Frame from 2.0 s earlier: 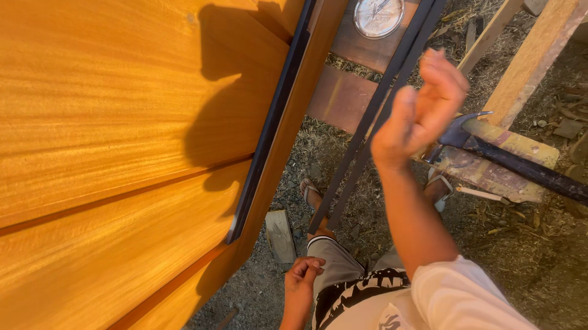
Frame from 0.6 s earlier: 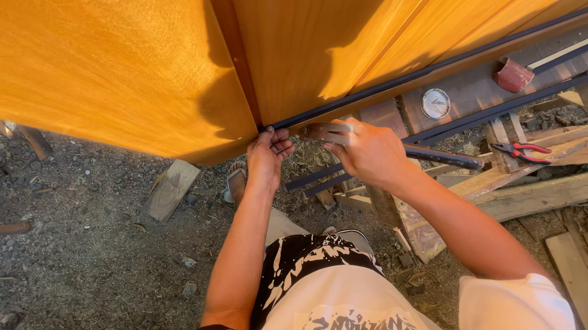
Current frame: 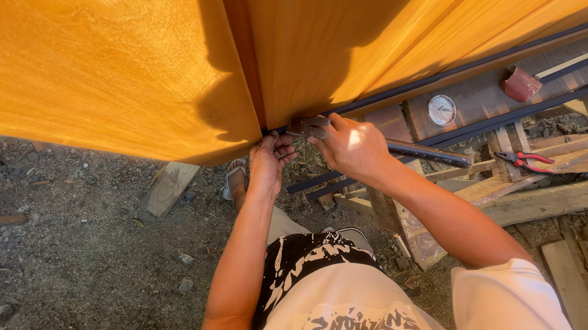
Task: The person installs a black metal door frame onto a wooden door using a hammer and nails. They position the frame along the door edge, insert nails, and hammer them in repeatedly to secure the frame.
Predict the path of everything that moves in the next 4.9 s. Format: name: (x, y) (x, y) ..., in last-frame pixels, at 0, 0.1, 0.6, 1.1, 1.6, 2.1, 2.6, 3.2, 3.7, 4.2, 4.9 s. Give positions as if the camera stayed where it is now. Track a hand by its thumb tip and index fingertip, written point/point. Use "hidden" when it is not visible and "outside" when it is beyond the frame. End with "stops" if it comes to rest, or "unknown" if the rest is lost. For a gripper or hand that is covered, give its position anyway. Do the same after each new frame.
claw hammer with black handle: (372, 144) (371, 142) (375, 166) (412, 258) outside outside outside (295, 250) (268, 215) (255, 211) (256, 202)
small thin nail: hidden hidden hidden hidden (308, 311) outside (297, 242) (286, 138) stops
left hand: (272, 133)/(283, 136) (272, 132)/(284, 135) (272, 139)/(284, 143) (312, 230)/(308, 237) (311, 299)/(301, 307) outside (298, 252)/(304, 257) (286, 134)/(287, 138) (284, 137)/(285, 140) (284, 130)/(280, 135) (284, 132)/(281, 137)
right hand: (315, 141)/(315, 122) (314, 141)/(316, 122) (347, 164)/(350, 154) (374, 244)/(387, 232) (315, 323)/(335, 314) outside (312, 321)/(321, 319) (290, 225)/(302, 211) (275, 196)/(280, 180) (268, 187)/(276, 175) (263, 181)/(270, 172)

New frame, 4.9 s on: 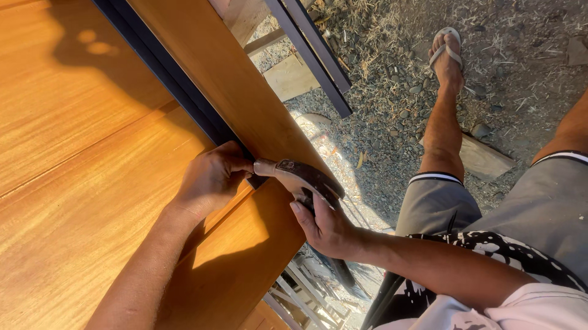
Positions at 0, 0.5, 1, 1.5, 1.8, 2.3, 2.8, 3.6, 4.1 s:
claw hammer with black handle: (317, 215) (322, 209) (315, 209) (313, 219) (323, 210) (303, 211) (309, 210) (316, 215) (305, 211)
left hand: (247, 173)/(255, 172) (223, 165)/(231, 143) (224, 158)/(236, 158) (224, 162)/(240, 159) (218, 160)/(237, 159) (218, 162)/(238, 158) (214, 172)/(234, 159) (221, 162)/(237, 157) (219, 159)/(236, 156)
right hand: (290, 206)/(286, 190) (306, 198)/(303, 182) (293, 202)/(287, 183) (292, 206)/(289, 191) (296, 202)/(293, 190) (288, 211)/(286, 196) (283, 197)/(276, 178) (292, 214)/(292, 188) (281, 200)/(275, 178)

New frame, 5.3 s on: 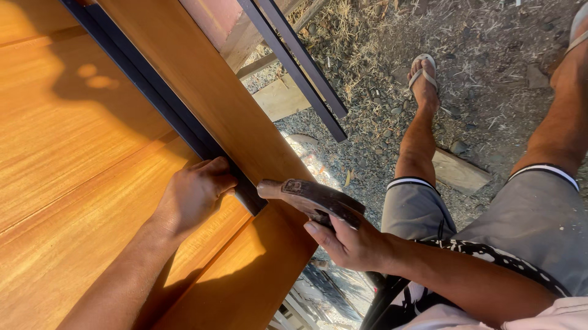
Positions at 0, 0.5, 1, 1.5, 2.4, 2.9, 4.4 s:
claw hammer with black handle: (335, 231) outside outside outside outside outside (296, 153)
small thin nail: hidden hidden hidden hidden hidden (139, 94) (129, 82)
left hand: (227, 191)/(236, 186) (221, 178)/(226, 160) outside outside outside (137, 89)/(135, 83) (128, 81)/(130, 83)
right hand: (307, 230)/(301, 209) outside outside outside outside outside (270, 135)/(247, 101)

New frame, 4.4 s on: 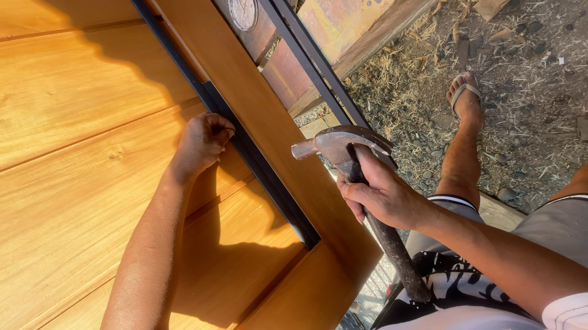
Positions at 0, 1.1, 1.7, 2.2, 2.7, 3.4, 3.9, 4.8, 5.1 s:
claw hammer with black handle: (366, 202) (353, 195) (317, 190) (305, 175) (301, 178) (289, 181) (293, 181) (288, 172) (283, 169)
left hand: (232, 132)/(232, 133) (229, 126)/(234, 125) (230, 135)/(237, 130) (231, 136)/(239, 133) (234, 138)/(239, 133) (232, 136)/(239, 133) (233, 139)/(237, 133) (233, 137)/(220, 128) (231, 135)/(219, 126)
right hand: (346, 186)/(330, 159) (331, 183)/(322, 155) (296, 165)/(293, 152) (285, 151)/(288, 150) (280, 152)/(280, 143) (265, 156)/(265, 136) (272, 159)/(275, 152) (269, 155)/(266, 137) (267, 148)/(265, 134)

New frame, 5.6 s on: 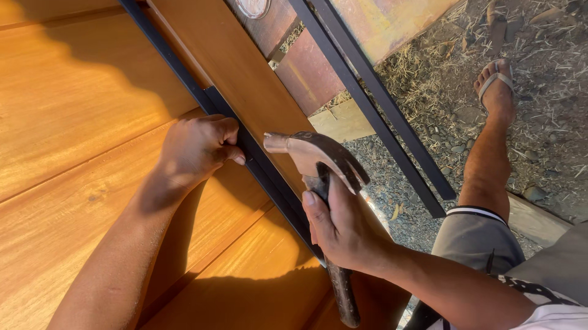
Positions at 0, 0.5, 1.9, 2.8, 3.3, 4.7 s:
claw hammer with black handle: (327, 218) (311, 216) (319, 204) (309, 209) (332, 213) outside
left hand: (244, 161)/(228, 149) (242, 149)/(225, 140) (236, 149)/(222, 134) (240, 152)/(226, 136) (233, 149)/(222, 134) outside/(578, 276)
right hand: (298, 193)/(292, 172) (283, 178)/(281, 151) (289, 193)/(292, 161) (273, 182)/(277, 152) (309, 197)/(309, 179) outside

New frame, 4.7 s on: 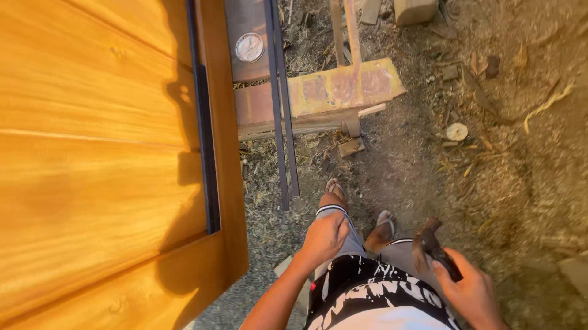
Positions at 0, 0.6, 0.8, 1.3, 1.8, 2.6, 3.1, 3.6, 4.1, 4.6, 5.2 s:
claw hammer with black handle: (446, 261) (395, 98) (395, 66) (361, 71) (338, 84) stops
left hand: (346, 223)/(339, 226) (283, 203)/(289, 205) (262, 210)/(262, 207) (251, 213)/(244, 215) (326, 220)/(322, 215) (325, 228)/(325, 223) (263, 131)/(265, 126) (238, 88)/(213, 70) (231, 67)/(229, 73) (232, 62)/(231, 68) (227, 86)/(213, 74)
right hand: (435, 265)/(445, 250) (370, 113)/(366, 96) (369, 86)/(363, 72) (343, 75)/(333, 67) (226, 70)/(214, 50) (229, 73)/(213, 60) (232, 71)/(215, 59) (231, 78)/(216, 65) (235, 84)/(233, 76) (233, 78)/(230, 76) (314, 64)/(315, 63)

